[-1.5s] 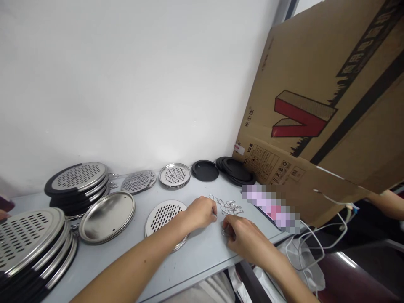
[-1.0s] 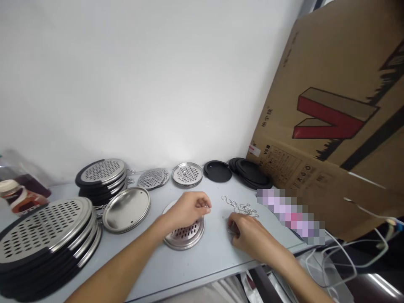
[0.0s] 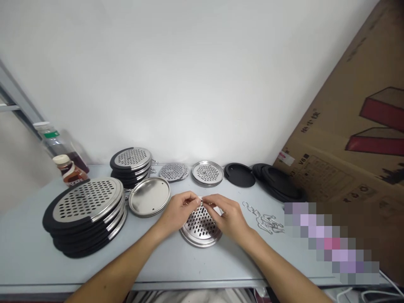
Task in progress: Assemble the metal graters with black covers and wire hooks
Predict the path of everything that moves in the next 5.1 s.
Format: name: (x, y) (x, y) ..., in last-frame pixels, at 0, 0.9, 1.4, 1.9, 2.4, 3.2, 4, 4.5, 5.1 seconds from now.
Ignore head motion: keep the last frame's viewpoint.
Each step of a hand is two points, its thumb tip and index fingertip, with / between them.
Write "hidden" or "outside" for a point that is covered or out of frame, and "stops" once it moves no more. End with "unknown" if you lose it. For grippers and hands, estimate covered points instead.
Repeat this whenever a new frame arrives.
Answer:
round black cover: (282, 182) (282, 182) (282, 182) (282, 182) (282, 182) (282, 182) (282, 182) (281, 180) (291, 175)
small wire hook: (200, 199) (203, 197) (201, 202) (201, 204) (202, 204) (204, 201) (244, 224) stops
small metal clip: (203, 201) (209, 195) (203, 204) (203, 207) (204, 206) (206, 204) (247, 228) (251, 230) (251, 230)
left hand: (202, 199)/(201, 207) (200, 199)/(202, 198) (197, 200)/(202, 201) (198, 201)/(201, 203) (198, 204)/(203, 203) (197, 197)/(199, 194) (200, 212)/(202, 202) (199, 212)/(201, 201) (201, 222)/(200, 202)
right hand: (208, 206)/(201, 202) (213, 197)/(206, 196) (204, 207)/(206, 216) (204, 209)/(208, 218) (205, 208)/(209, 218) (204, 204)/(203, 212) (250, 228)/(245, 231) (282, 171)/(273, 162) (296, 156)/(292, 148)

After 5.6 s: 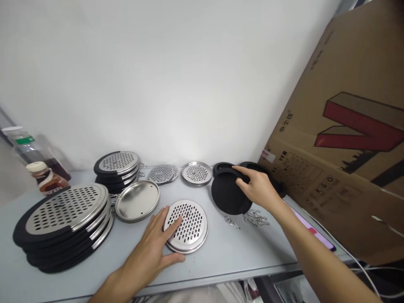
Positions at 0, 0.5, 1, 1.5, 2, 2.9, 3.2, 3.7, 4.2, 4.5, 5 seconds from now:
round perforated metal grater: (186, 225) (186, 225) (188, 223) (192, 224) (193, 220) hidden hidden hidden hidden hidden hidden
round black cover: (231, 192) (222, 205) (209, 214) (204, 226) (203, 220) (191, 222) (191, 222) stops
small wire hook: (229, 221) (229, 221) (229, 221) (229, 221) (229, 221) (229, 221) (229, 221) (230, 217) (201, 191) (196, 195) (191, 195)
small metal clip: (236, 226) (236, 226) (236, 226) (236, 226) (236, 226) hidden hidden (233, 221) (200, 192) (196, 197) (191, 197)
left hand: (179, 255)/(181, 218) (177, 251)/(178, 217) (176, 248)/(179, 216) (184, 254)/(183, 212) (181, 243)/(177, 207) (175, 211)/(175, 200) (175, 211)/(175, 202) (174, 211)/(178, 203) (198, 190)/(204, 187) (194, 193)/(199, 191) (187, 198)/(191, 197)
right hand: (240, 179)/(232, 168) (230, 189)/(223, 182) (203, 206)/(203, 196) (209, 252)/(201, 202) (193, 256)/(192, 222) (208, 212)/(202, 202) (234, 211)/(226, 206) (239, 224)/(231, 221) (204, 196)/(201, 188) (198, 198)/(197, 185) (200, 198)/(192, 197)

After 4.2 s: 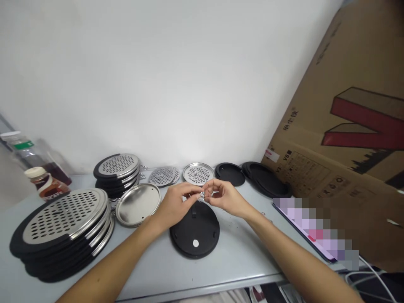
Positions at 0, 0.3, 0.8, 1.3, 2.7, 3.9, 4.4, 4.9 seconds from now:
round black cover: (195, 229) (195, 229) (195, 229) (195, 229) (196, 230) (196, 229) (198, 230) (204, 235)
small wire hook: (203, 194) (198, 199) (193, 198) (192, 198) (194, 199) (196, 199) (200, 199) (204, 203)
small metal clip: (202, 195) (198, 201) (193, 200) (193, 200) (194, 202) (195, 201) hidden hidden
left hand: (200, 193)/(206, 190) (196, 196)/(201, 195) (189, 201)/(193, 200) (188, 202)/(193, 201) (186, 207)/(199, 202) (188, 207)/(200, 202) (193, 218)/(197, 202) (200, 276)/(200, 227)
right hand: (207, 199)/(203, 190) (200, 202)/(199, 188) (202, 201)/(194, 200) (202, 203)/(191, 201) (201, 203)/(192, 203) (202, 203)/(194, 205) (206, 201)/(197, 196) (203, 204)/(200, 199)

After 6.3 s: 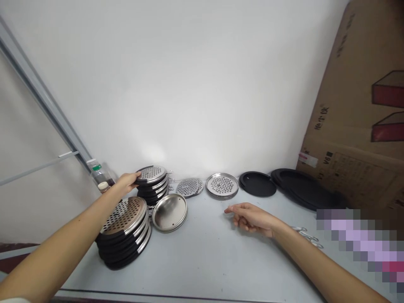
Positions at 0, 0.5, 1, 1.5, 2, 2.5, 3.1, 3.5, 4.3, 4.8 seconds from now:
round perforated metal grater: (161, 171) (155, 174) stops
round black cover: (150, 173) (144, 177) (140, 177) stops
shallow round metal tray: (170, 212) (170, 212) (172, 205) (168, 208) (174, 209) (223, 237) (224, 240) stops
flat spiked metal disc: (189, 187) (189, 187) (189, 187) (189, 187) (189, 187) (189, 187) (190, 186) (189, 185) (211, 203) (223, 247)
right hand: (228, 206)/(227, 214) (226, 211)/(227, 217) (226, 213)/(225, 216) (239, 244)/(236, 236) (243, 241)/(236, 228) (249, 231)/(242, 222) (246, 236)/(241, 223) (242, 265)/(241, 216) (242, 271)/(238, 217) (243, 273)/(237, 218)

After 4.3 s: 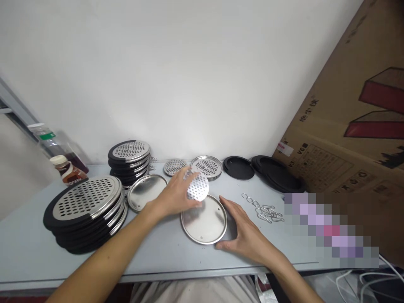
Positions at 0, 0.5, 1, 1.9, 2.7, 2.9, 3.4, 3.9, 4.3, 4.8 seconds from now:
flat spiked metal disc: (196, 185) (206, 227) (202, 219) (201, 218) (201, 220) (200, 221) stops
left hand: (200, 202)/(198, 172) (209, 256)/(218, 217) (206, 248)/(213, 210) (191, 225)/(199, 193) (193, 234)/(198, 203) (191, 229)/(196, 205) (191, 226)/(194, 206) (194, 230)/(195, 207) stops
right hand: (219, 245)/(221, 198) (220, 247)/(220, 199) (218, 244)/(218, 200) (219, 237)/(218, 201) (217, 249)/(215, 209) (217, 249)/(214, 209) (280, 181)/(279, 174) (211, 177)/(210, 176) (208, 172)/(208, 176) (211, 165)/(208, 164)

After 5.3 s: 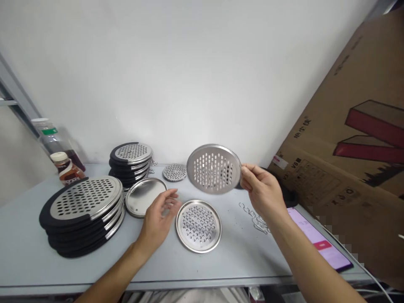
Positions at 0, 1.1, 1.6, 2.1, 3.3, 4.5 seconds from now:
shallow round metal tray: (198, 226) (198, 226) (198, 226) (211, 239) (206, 244) (200, 241)
round perforated metal grater: (214, 169) (199, 220) (200, 219) (200, 220) (203, 221) (198, 219)
round black cover: (284, 191) (284, 191) (284, 191) (284, 191) (284, 191) (268, 189)
left hand: (180, 203)/(179, 191) (184, 216)/(182, 207) (183, 217)/(182, 207) (190, 238)/(196, 212) (199, 250)/(206, 217) (194, 247)/(199, 213)
right hand: (242, 167)/(237, 168) (219, 215)/(212, 211) (219, 216)/(214, 207) (215, 249)/(214, 214) (216, 253)/(216, 215) (287, 207)/(282, 198)

